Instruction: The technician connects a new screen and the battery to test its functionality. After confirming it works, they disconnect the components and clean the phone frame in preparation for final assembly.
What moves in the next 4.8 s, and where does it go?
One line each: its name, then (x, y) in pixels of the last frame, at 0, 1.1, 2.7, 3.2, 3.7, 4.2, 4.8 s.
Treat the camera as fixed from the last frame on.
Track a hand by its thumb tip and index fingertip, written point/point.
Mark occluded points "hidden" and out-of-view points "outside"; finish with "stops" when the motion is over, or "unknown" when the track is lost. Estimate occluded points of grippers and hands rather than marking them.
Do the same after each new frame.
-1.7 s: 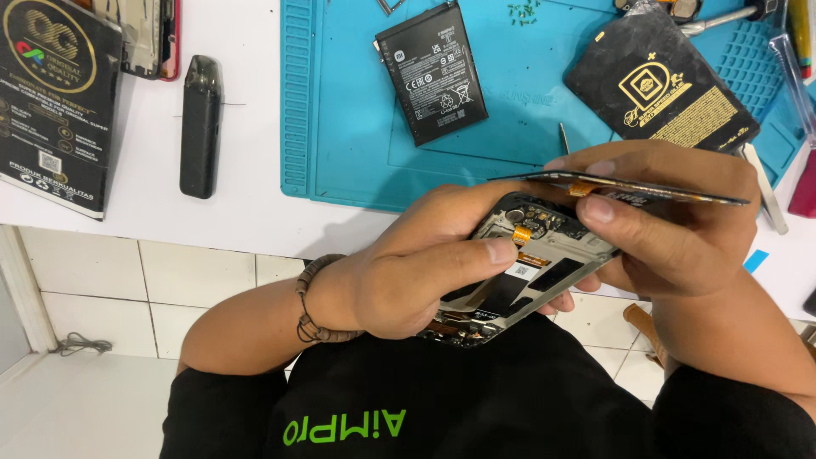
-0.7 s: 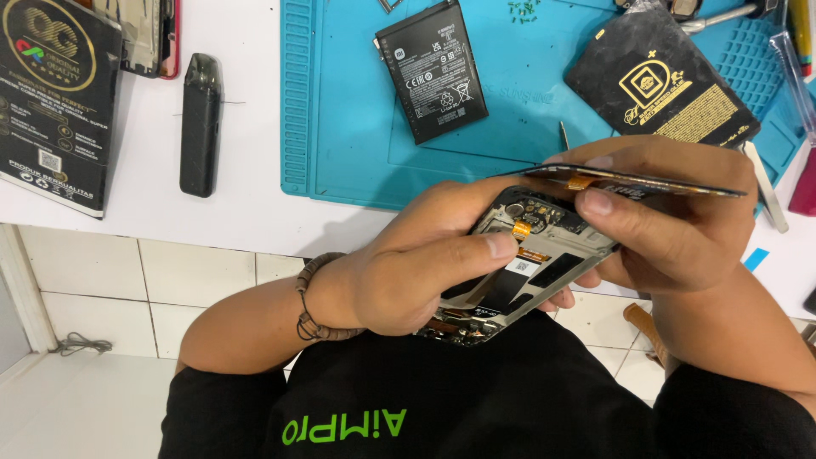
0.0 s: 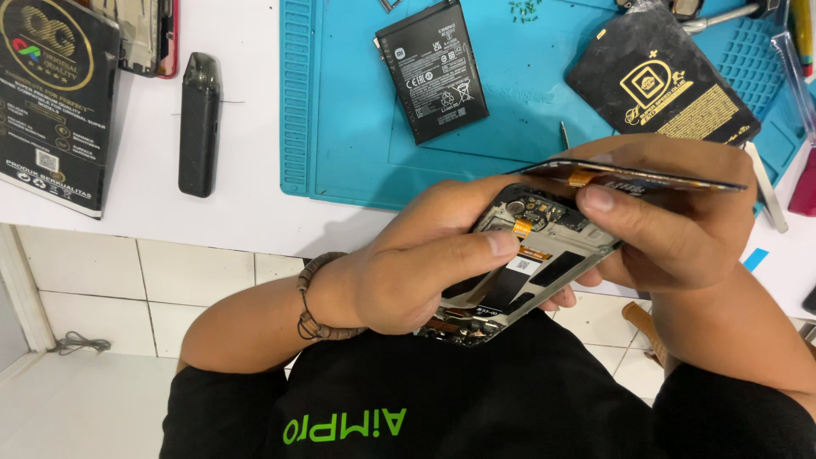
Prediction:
opened phone frame: (515, 268) (515, 264) (474, 281) (504, 207) (513, 203) (508, 209) (517, 206)
left hand: (518, 244)/(585, 226) (517, 239)/(579, 230) (414, 279)/(494, 137) (459, 295)/(446, 135) (477, 293)/(470, 139) (482, 301)/(473, 145) (466, 308)/(484, 157)
right hand: (583, 220)/(589, 195) (565, 257)/(585, 191) outside (480, 298)/(513, 235) (503, 265)/(506, 225) (498, 274)/(512, 234) (502, 268)/(501, 245)

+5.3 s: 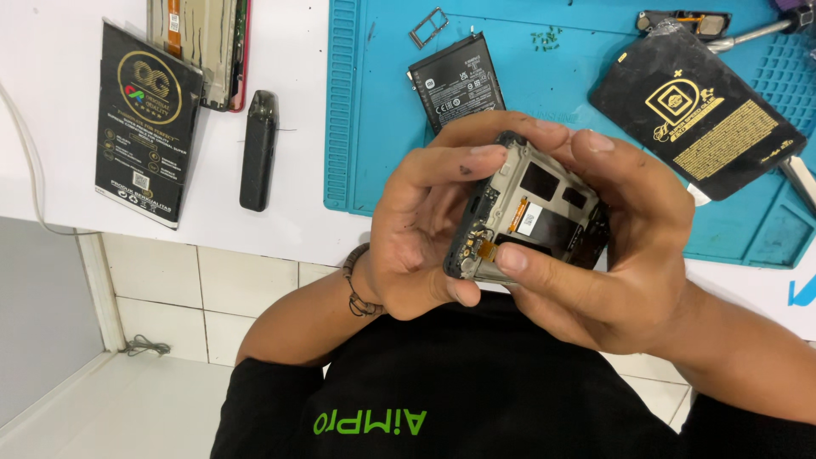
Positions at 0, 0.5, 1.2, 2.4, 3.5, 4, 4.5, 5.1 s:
opened phone frame: (530, 214) (531, 218) (509, 232) (502, 247) (493, 246) (486, 246) stops
left hand: (467, 293)/(496, 172) (464, 288)/(496, 178) (431, 254)/(502, 149) (433, 226)/(537, 178) (427, 242)/(535, 198) (423, 251)/(536, 204) (423, 256)/(534, 203) (428, 238)/(535, 189)
right hand: (514, 264)/(511, 252) (504, 250)/(504, 253) (507, 347)/(512, 254) (514, 338)/(519, 252) (509, 321)/(510, 262) stops

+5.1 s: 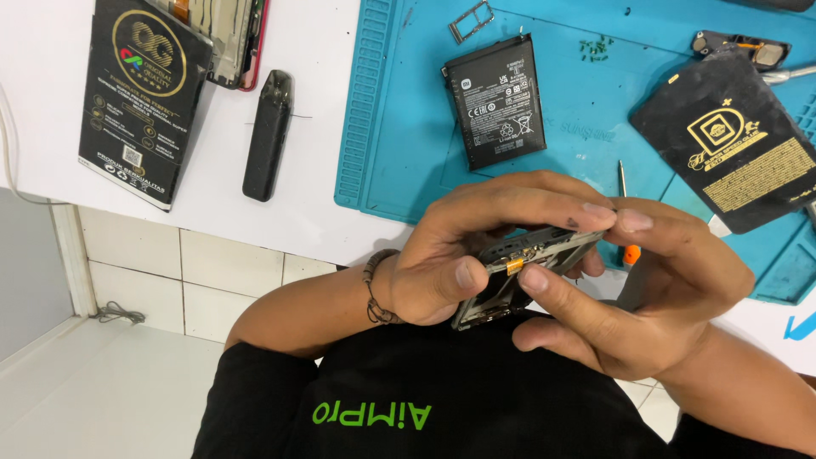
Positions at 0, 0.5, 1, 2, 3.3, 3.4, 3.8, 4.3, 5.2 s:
opened phone frame: (523, 272) (531, 250) (569, 239) (538, 281) (542, 267) (544, 268) (545, 271) (546, 273) (550, 263)
black card with gold logo and text block: (729, 140) (729, 140) outside hidden hidden hidden hidden hidden hidden
thin metal pry pick: (719, 226) (719, 226) (719, 226) (728, 216) (561, 291) (562, 290) (561, 289) (560, 288) (560, 282)
left hand: (478, 275)/(595, 228) (462, 237)/(538, 179) (508, 205)/(585, 154) (487, 272)/(600, 213) (514, 275)/(614, 227) (515, 276)/(613, 227) (519, 279)/(613, 231) (521, 282)/(614, 232) (527, 290)/(617, 227)
right hand: (536, 345)/(539, 280) (674, 204)/(756, 137) outside (714, 233)/(761, 227) (586, 321)/(592, 306) (587, 319)/(593, 303) (587, 318)/(594, 303) (588, 317)/(592, 302) (594, 316)/(581, 297)

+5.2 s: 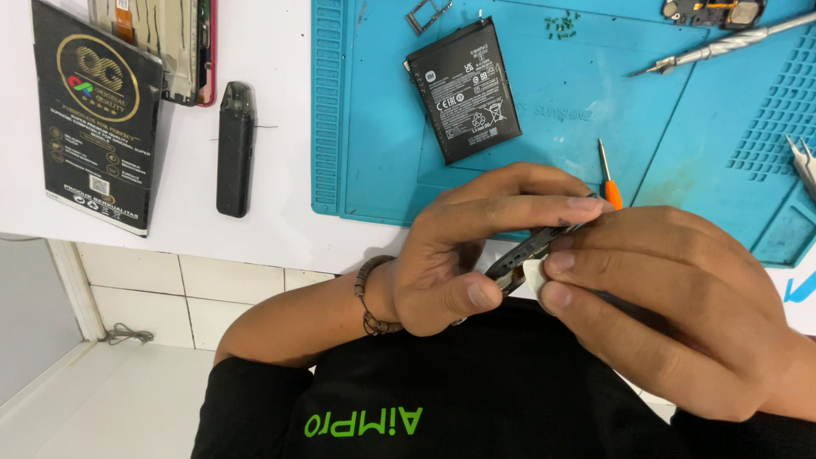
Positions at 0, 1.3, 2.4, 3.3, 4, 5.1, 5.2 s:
thin metal pry pick: (535, 277) (540, 273) (543, 259) (543, 268) (537, 265) (562, 268) (561, 269)
left hand: (490, 295)/(582, 218) (503, 303)/(582, 214) (486, 261)/(578, 203) (490, 278)/(581, 216) (498, 288)/(579, 209) (488, 274)/(572, 206) (488, 276)/(574, 210)
right hand: (571, 309)/(554, 292) (575, 306)/(557, 285) (555, 280)/(565, 270) (563, 299)/(566, 282) (578, 301)/(561, 278) (573, 271)/(588, 270) (571, 282)/(586, 275)

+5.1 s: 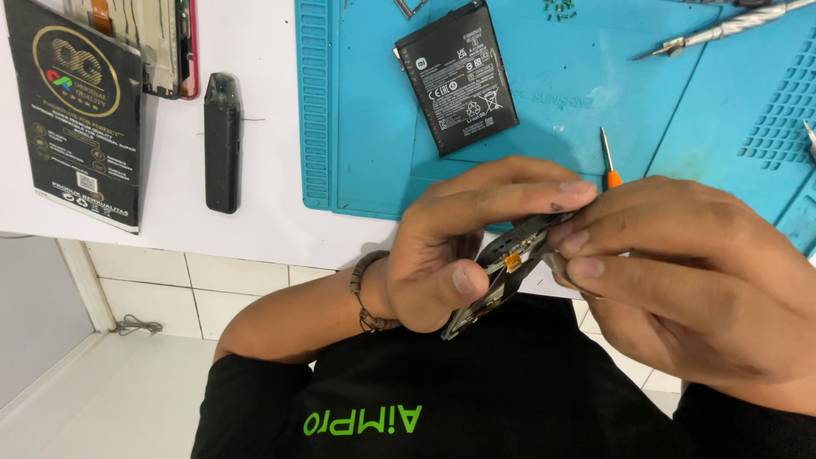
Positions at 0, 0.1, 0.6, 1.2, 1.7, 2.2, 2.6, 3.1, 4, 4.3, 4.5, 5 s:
opened phone frame: (506, 268) (506, 268) (511, 270) (510, 270) (514, 261) (521, 256) (520, 260) (531, 241) (532, 245) (517, 268) stops
thin metal pry pick: (558, 269) (557, 271) (538, 280) (536, 280) (533, 271) (536, 269) (540, 270) (537, 267) (538, 262) (544, 263) (558, 267) (549, 282)
left hand: (477, 279)/(568, 205) (477, 281)/(570, 209) (478, 301)/(575, 224) (484, 305)/(577, 225) (490, 303)/(577, 214) (499, 305)/(576, 206) (500, 303)/(583, 209) (508, 306)/(574, 195) (510, 298)/(582, 199) (496, 282)/(584, 204) (483, 270)/(575, 200) (472, 276)/(576, 212)
right hand: (570, 272)/(585, 272) (568, 283)/(582, 278) (563, 308)/(563, 292) (567, 311)/(564, 294) (574, 310)/(554, 286) (569, 304)/(559, 284) (575, 304)/(559, 285) (566, 307)/(551, 280) (565, 302)/(552, 280) (574, 282)/(567, 271) (576, 273)/(587, 276) (570, 309)/(572, 295)

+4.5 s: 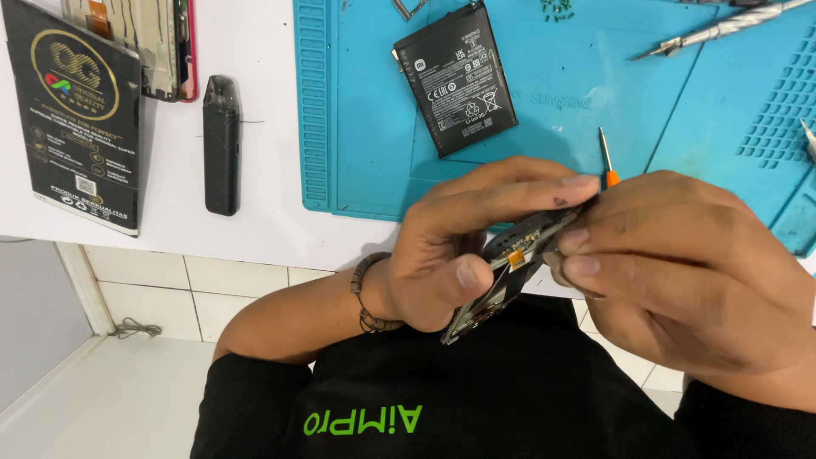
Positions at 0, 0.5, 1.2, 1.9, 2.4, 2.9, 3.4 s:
thin metal pry pick: (555, 268) (545, 283) (547, 302) (608, 285) (600, 292) (565, 314) (547, 301)
left hand: (480, 272)/(570, 201) (469, 278)/(571, 213) (478, 302)/(581, 233) (465, 251)/(573, 203) (461, 255)/(569, 208) (471, 282)/(581, 227) (476, 301)/(580, 237)
right hand: (573, 274)/(583, 277) (567, 310)/(568, 296) (568, 322)/(568, 314) (600, 273)/(618, 271) (582, 280)/(604, 285) (574, 306)/(572, 288) (565, 311)/(563, 292)

